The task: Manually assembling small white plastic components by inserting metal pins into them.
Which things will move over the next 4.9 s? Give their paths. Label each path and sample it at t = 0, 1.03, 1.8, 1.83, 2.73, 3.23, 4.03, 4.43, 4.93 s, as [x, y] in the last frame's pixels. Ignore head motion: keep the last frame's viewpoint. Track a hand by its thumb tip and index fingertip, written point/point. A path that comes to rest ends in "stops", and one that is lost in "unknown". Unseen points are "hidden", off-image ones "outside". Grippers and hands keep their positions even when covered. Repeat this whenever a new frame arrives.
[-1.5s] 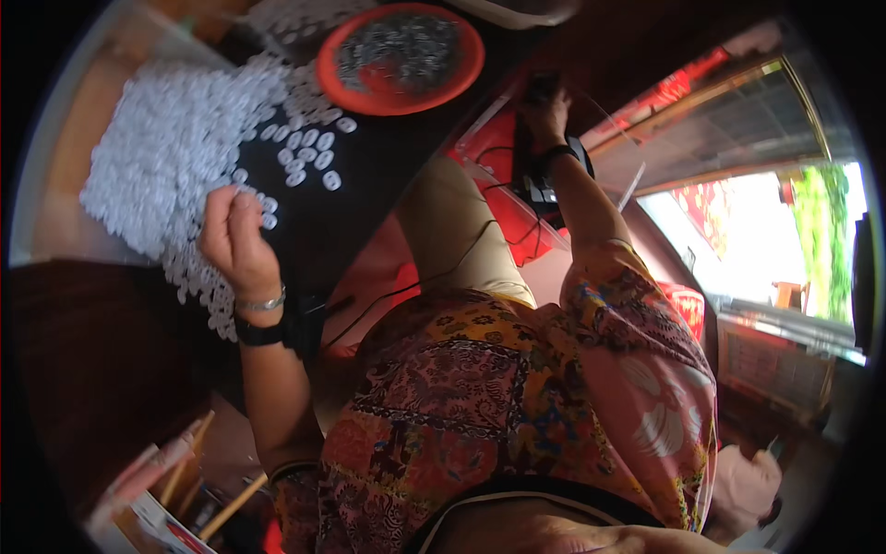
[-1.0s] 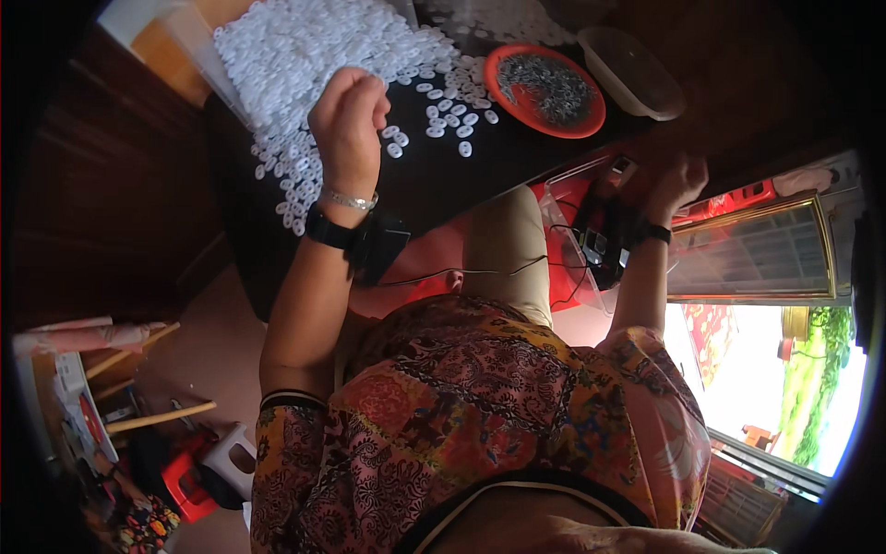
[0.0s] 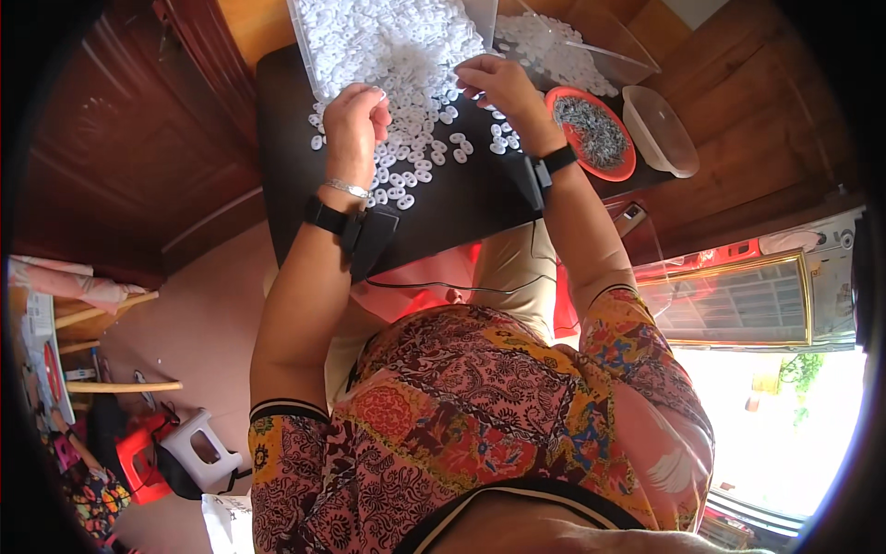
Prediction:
small white plastic insert: [381, 94] [387, 95] [347, 88] [347, 89] [381, 97] [381, 94] [391, 100] stops
small metal pin: hidden hidden hidden hidden [524, 68] [403, 80] [395, 95] [394, 95] [389, 103]
left hand: [378, 91]/[385, 104] [381, 91]/[389, 102] [340, 85]/[350, 94] [340, 86]/[350, 94] [375, 95]/[385, 108] [376, 94]/[388, 106] [391, 101]/[393, 117] [391, 101]/[392, 117] [393, 107]/[396, 123]
right hand: [460, 73]/[455, 73] [487, 74]/[496, 79] [562, 124]/[563, 119] [563, 124]/[564, 119] [530, 61]/[525, 62] [414, 69]/[406, 79] [401, 82]/[395, 100] [398, 85]/[397, 99] [392, 96]/[390, 107]

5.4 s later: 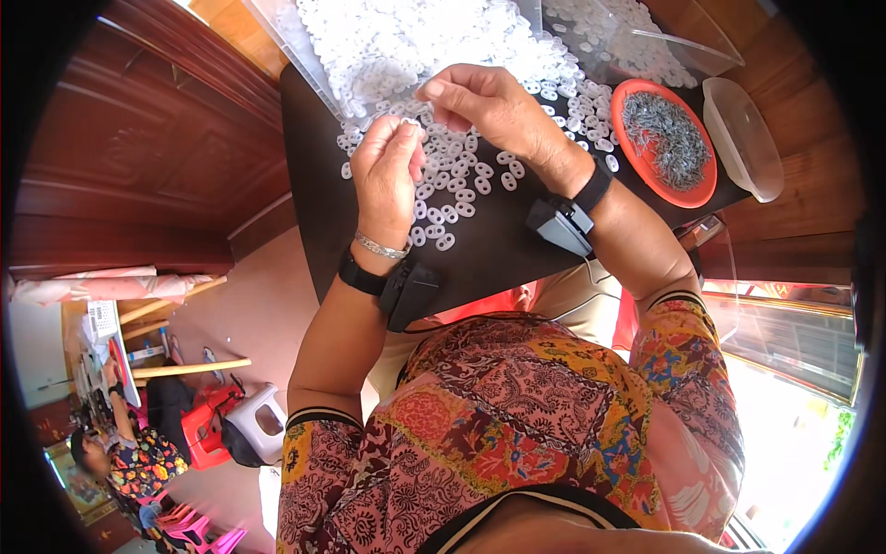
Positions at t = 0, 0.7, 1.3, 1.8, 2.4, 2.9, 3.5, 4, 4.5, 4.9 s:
small white plastic insert: [411, 123] [417, 126] [413, 126] [350, 113] [352, 114] [374, 113] [392, 122] [402, 126] [387, 121] [386, 118]
white oval two-hole plastic shell: hidden hidden hidden hidden hidden [447, 154] [420, 118] [415, 123] [404, 129] [405, 131]
left hand: [411, 122]/[421, 136] [419, 131]/[429, 146] [416, 127]/[427, 142] [343, 115]/[357, 120] [344, 116]/[359, 122] [371, 115]/[384, 123] [387, 124]/[401, 131] [392, 126]/[406, 127] [375, 122]/[390, 129] [375, 120]/[389, 125]
right hand: [422, 99]/[421, 109] [426, 121]/[434, 120] [416, 119]/[419, 121] [433, 225]/[410, 217] [451, 149]/[441, 144] [452, 158]/[440, 145] [431, 110]/[419, 107] [420, 124]/[413, 116] [416, 129]/[409, 120] [417, 132]/[411, 121]

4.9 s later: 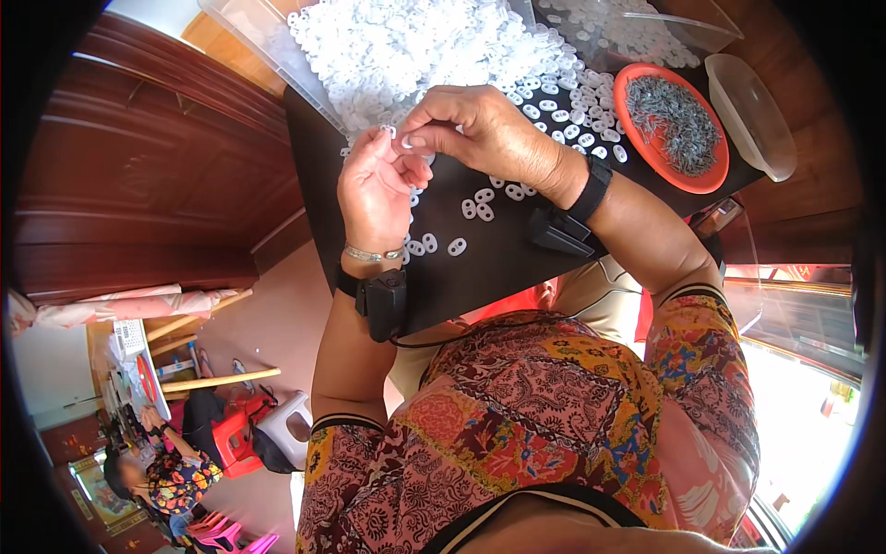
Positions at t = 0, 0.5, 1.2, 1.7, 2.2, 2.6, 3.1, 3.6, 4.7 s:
small white plastic insert: [388, 130] [405, 135] [407, 140] [407, 138] [411, 140] [411, 141] [418, 144] [414, 144] hidden
white oval two-hole plastic shell: [407, 141] [417, 114] [407, 131] [409, 134] [413, 139] [413, 139] [419, 143] [416, 143] hidden
left hand: [377, 133]/[392, 137] [400, 137]/[413, 147] [401, 143]/[418, 144] [392, 138]/[413, 137] [397, 133]/[414, 147] [394, 138]/[414, 153] [396, 141]/[410, 168] [389, 140]/[413, 155] [396, 114]/[411, 130]
right hand: [419, 141]/[412, 131] [426, 107]/[420, 105] [418, 134]/[411, 124] [421, 154]/[408, 128] [420, 164]/[396, 135] [417, 162]/[399, 134] [417, 164]/[406, 143] [414, 164]/[408, 146] [508, 70]/[505, 62]

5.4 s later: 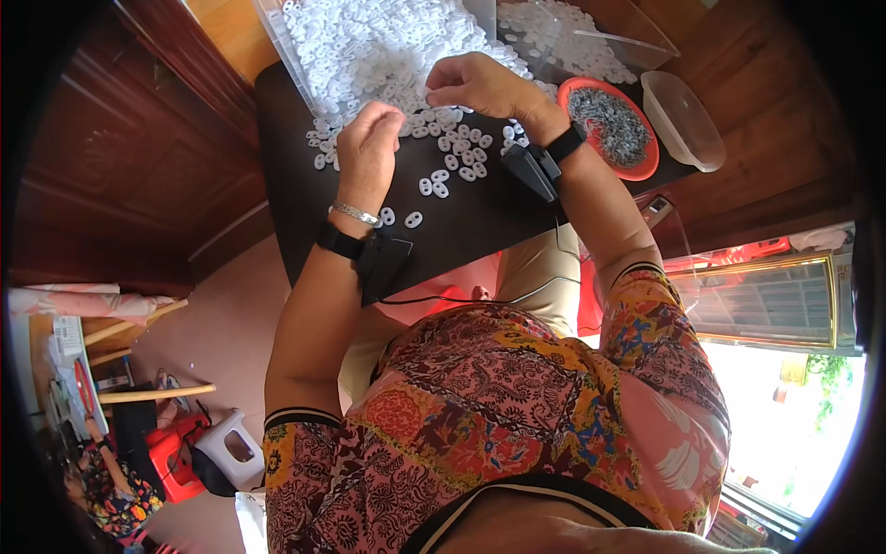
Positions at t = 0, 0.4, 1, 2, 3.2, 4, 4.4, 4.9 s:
left hand: [397, 114]/[400, 124] [346, 112]/[354, 112] [371, 124]/[383, 122] [374, 118]/[382, 131] [385, 119]/[395, 132] [389, 128]/[392, 146] stops
right hand: [435, 98]/[438, 90] [434, 90]/[419, 69] [407, 137]/[404, 132] [412, 110]/[406, 108] [439, 88]/[436, 84] [583, 142]/[577, 136] [587, 139]/[585, 133] [589, 107]/[587, 108]

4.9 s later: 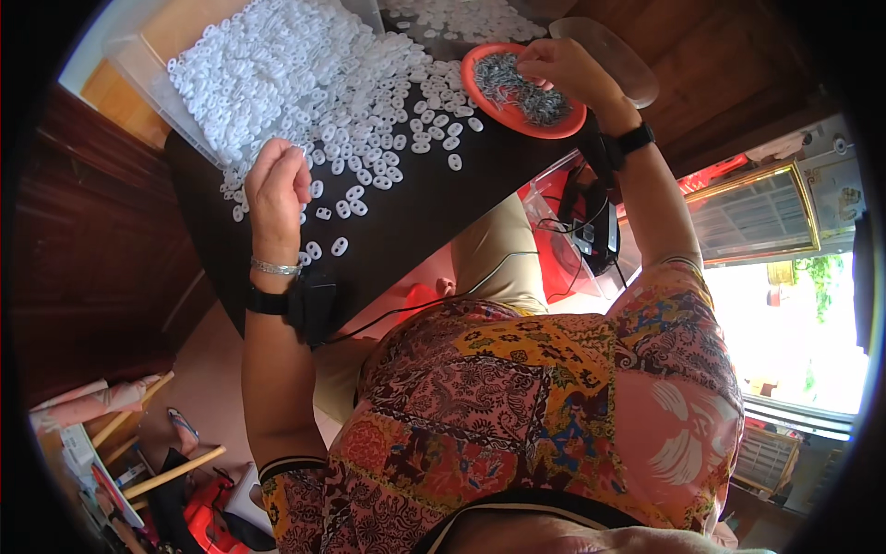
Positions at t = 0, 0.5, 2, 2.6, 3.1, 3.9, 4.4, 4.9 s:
small white plastic insert: [302, 150] [292, 144] [303, 153] [302, 155] [312, 158] [279, 151] [243, 149] [236, 149]
small metal pin: [519, 65] [302, 96] [302, 147] [300, 151] [308, 152] hidden hidden hidden
left hand: [295, 147]/[300, 168] [290, 145]/[298, 157] [301, 153]/[307, 169] [300, 159]/[305, 178] [308, 162]/[310, 182] [277, 153]/[289, 166] [241, 152]/[254, 160] [233, 152]/[246, 159]
right hand: [520, 71]/[518, 73] [307, 89]/[307, 96] [306, 140]/[309, 145] [305, 144]/[312, 147] [316, 148]/[322, 145] [316, 116]/[315, 115] [322, 198]/[316, 183] [326, 209]/[307, 200]

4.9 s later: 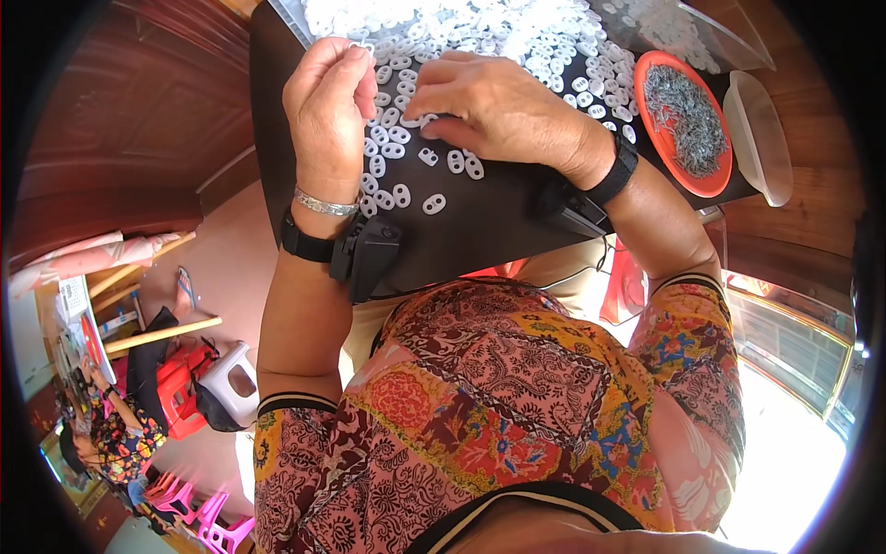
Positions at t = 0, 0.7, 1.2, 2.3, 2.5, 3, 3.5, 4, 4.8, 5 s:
small white plastic insert: [364, 48] [368, 51] hidden [413, 69] [410, 66] [418, 72] [419, 72] [421, 76] [422, 68] [427, 68]
white oval two-hole plastic shell: hidden [424, 112] [429, 80] [426, 63] [437, 52] [430, 54] [432, 54] [423, 66] [426, 64] [431, 66]
left hand: [360, 51]/[372, 62] [366, 53]/[377, 66] [380, 69]/[397, 83] [395, 70]/[413, 84] [400, 68]/[414, 82] [416, 74]/[419, 93] [416, 76]/[420, 92] [419, 77]/[422, 94] [412, 65]/[422, 75] [415, 68]/[425, 77]
right hand: [437, 139]/[420, 123] [441, 119]/[431, 107] [436, 78]/[416, 69] [431, 73]/[412, 58] [447, 53]/[428, 39] [447, 52]/[430, 43] [445, 53]/[431, 46] [437, 68]/[424, 55] [434, 91]/[422, 60] [430, 96]/[415, 62]

